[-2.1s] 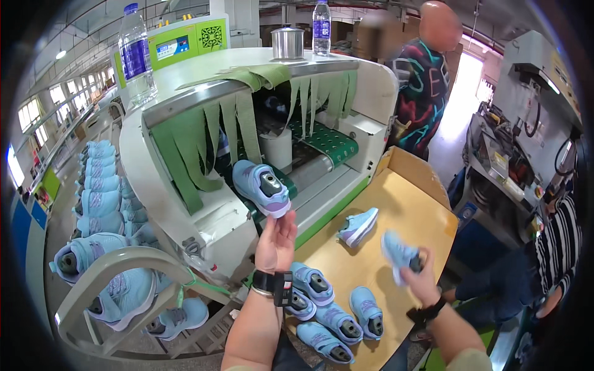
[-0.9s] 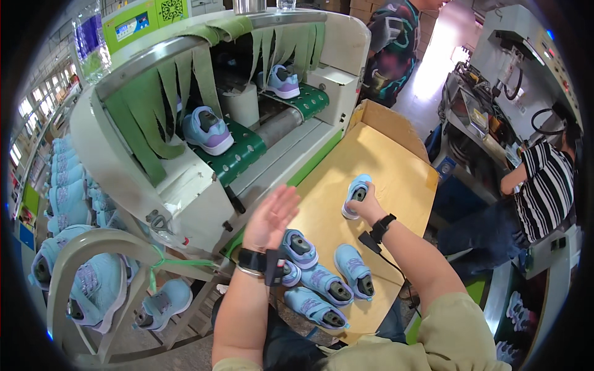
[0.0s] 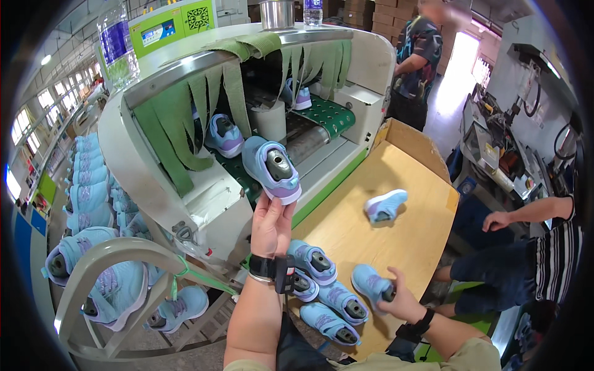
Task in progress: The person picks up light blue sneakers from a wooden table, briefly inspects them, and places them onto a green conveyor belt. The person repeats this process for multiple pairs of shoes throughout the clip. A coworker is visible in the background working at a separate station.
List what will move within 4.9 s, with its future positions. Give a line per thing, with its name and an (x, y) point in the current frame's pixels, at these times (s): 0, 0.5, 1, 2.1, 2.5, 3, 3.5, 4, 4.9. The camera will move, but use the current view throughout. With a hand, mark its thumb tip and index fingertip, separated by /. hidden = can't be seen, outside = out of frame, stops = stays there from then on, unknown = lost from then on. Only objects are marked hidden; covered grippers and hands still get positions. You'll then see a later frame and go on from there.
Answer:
light blue sneaker: (271, 170) (270, 154) (235, 133) (235, 133) (235, 133) (235, 133) (235, 133) hidden hidden
light blue sneaker: (373, 287) (328, 100) (292, 98) (292, 98) (292, 98) (292, 98) (292, 98) hidden hidden
light blue sneaker: (312, 262) (312, 262) (312, 262) (312, 262) (333, 244) (337, 103) (310, 102) stops
light blue sneaker: (385, 206) (385, 206) (386, 231) (300, 202) (281, 194) (266, 170) (247, 153) stops
light blue sneaker: hidden hidden hidden hidden (452, 162) (452, 162) (381, 178) (382, 195) (374, 290)
left hand: (278, 198)/(279, 181) (272, 191)/(280, 176) (266, 200)/(280, 183) (280, 210)/(312, 199) (266, 197)/(294, 184) (251, 185)/(281, 173) (263, 204)/(279, 183) (274, 204)/(286, 185) (343, 289)/(347, 272)
right hand: (378, 303)/(389, 271) (341, 124)/(343, 96) (372, 237)/(373, 233) (336, 227)/(344, 201) (344, 247)/(347, 225) (345, 112)/(353, 93) (366, 191)/(389, 185) (381, 211)/(386, 200) (364, 306)/(375, 279)

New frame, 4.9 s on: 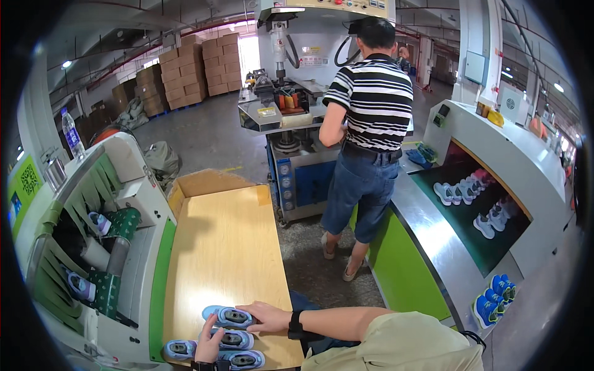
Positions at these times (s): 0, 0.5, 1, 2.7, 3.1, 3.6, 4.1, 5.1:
light blue sneaker: (228, 317) (226, 319) (227, 316) (211, 320) (201, 307) (106, 218) (92, 230) (92, 230)
light blue sneaker: hidden hidden (185, 255) (103, 291) (98, 295) (67, 291) stops
light blue sneaker: hidden hidden hidden hidden hidden (186, 220) (191, 229) (82, 295)
left hand: (221, 331)/(215, 317) (187, 327)/(191, 319) (154, 333)/(154, 322) (110, 302)/(120, 282) (109, 309)/(118, 292) (147, 316)/(157, 304) (147, 322)/(152, 309) (123, 322)/(123, 304)
right hand: (250, 329)/(238, 306) (257, 332)/(239, 309) (261, 327)/(245, 301) (240, 329)/(225, 312) (224, 298)/(218, 281) (126, 225)/(113, 204) (205, 244)/(206, 227) (115, 298)/(101, 273)

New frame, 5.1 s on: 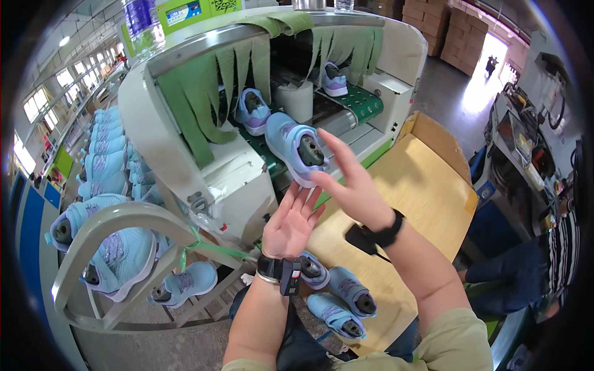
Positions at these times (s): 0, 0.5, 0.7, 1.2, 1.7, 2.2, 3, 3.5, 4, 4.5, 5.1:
light blue sneaker: (352, 291) (355, 281) (380, 174) (342, 79) (342, 79) (342, 79) (342, 79) (342, 79) (342, 79) hidden hidden
light blue sneaker: (297, 148) (279, 143) (270, 125) (270, 125) (270, 125) (270, 125) (270, 125) (270, 125) (270, 125) hidden hidden
light blue sneaker: hidden hidden hidden hidden (410, 181) (410, 181) (341, 260) (329, 255) stops
left hand: (288, 201)/(300, 178) (278, 196)/(294, 171) (287, 202)/(305, 177) (298, 205)/(315, 184) (334, 225)/(347, 209) (334, 222)/(345, 207) (318, 215)/(330, 198) (347, 237)/(352, 230) stops
right hand: (317, 177)/(323, 135) (367, 297)/(376, 270) (395, 191)/(410, 166) (366, 172)/(368, 140) (367, 305)/(373, 273) (369, 301)/(375, 273) (319, 254)/(314, 244) (357, 298)/(354, 277) stops

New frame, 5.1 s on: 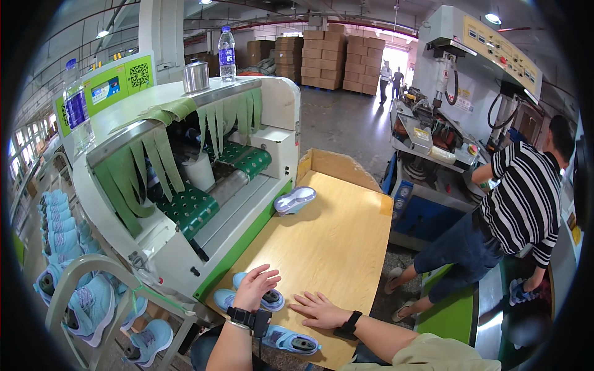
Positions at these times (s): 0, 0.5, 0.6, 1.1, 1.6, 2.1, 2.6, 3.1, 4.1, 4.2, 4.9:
light blue sneaker: (295, 200) (295, 200) (295, 200) (295, 200) (298, 235) (343, 255) (317, 295) (311, 300) (307, 314) stops
light blue sneaker: hidden hidden hidden hidden hidden (349, 228) (349, 228) (349, 228) (334, 264) (331, 269) (317, 289)
right hand: (303, 323)/(291, 305) (303, 324)/(291, 305) (304, 322)/(293, 307) (281, 230)/(285, 217) (293, 264)/(298, 244) (337, 269)/(346, 248) (322, 311)/(321, 290) (316, 316)/(314, 298) (338, 280)/(347, 266) (336, 287)/(344, 272) (325, 308)/(329, 285)

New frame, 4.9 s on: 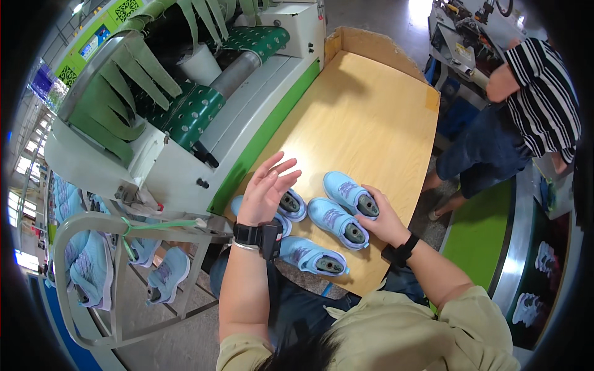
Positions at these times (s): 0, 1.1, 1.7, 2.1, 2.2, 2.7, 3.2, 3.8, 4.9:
light blue sneaker: (351, 195) (350, 202) (350, 202) (350, 202) (350, 202) (351, 178) (239, 22) (225, 11) (225, 11)
light blue sneaker: hidden (332, 85) (320, 92) (268, 140) (206, 123) (171, 107) (139, 88) stops
light blue sneaker: hidden hidden hidden hidden hidden hidden (508, 118) (508, 118) (348, 186)
left hand: (274, 174)/(281, 155) (263, 169)/(269, 152) (273, 155)/(302, 153) (263, 148)/(295, 133) (227, 139)/(247, 117) (216, 135)/(229, 120) (215, 137)/(224, 116) (255, 151)/(264, 136) (258, 158)/(266, 144)
right hand: (358, 217)/(364, 188) (347, 132)/(350, 108) (340, 110)/(337, 108) (359, 154)/(348, 123) (363, 184)/(356, 155) (363, 185)/(373, 154) (275, 34)/(265, 11) (337, 202)/(325, 184) (349, 199)/(342, 184)

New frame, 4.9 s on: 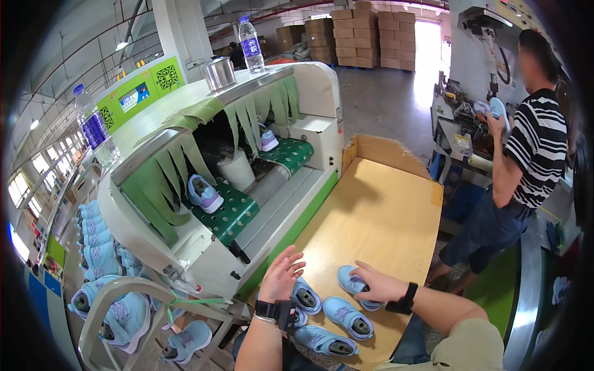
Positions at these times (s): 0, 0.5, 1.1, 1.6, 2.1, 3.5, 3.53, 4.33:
light blue sneaker: (359, 286) (364, 295) (360, 294) (357, 295) (362, 296) (364, 296) (363, 296) (284, 144)
light blue sneaker: hidden hidden (354, 213) (354, 213) (354, 213) (240, 223) (237, 222) (222, 207)
left hand: (286, 260)/(292, 248) (307, 272)/(312, 266) (333, 295)/(333, 279) (313, 295)/(306, 276) (304, 273)/(300, 265) (231, 237)/(250, 218) (231, 236)/(247, 217) (242, 231)/(249, 216)
right hand: (360, 295)/(355, 282) (361, 309)/(362, 288) (360, 308)/(362, 288) (361, 308)/(363, 288) (359, 285)/(361, 270) (375, 309)/(380, 282) (374, 317)/(378, 291) (297, 164)/(292, 134)

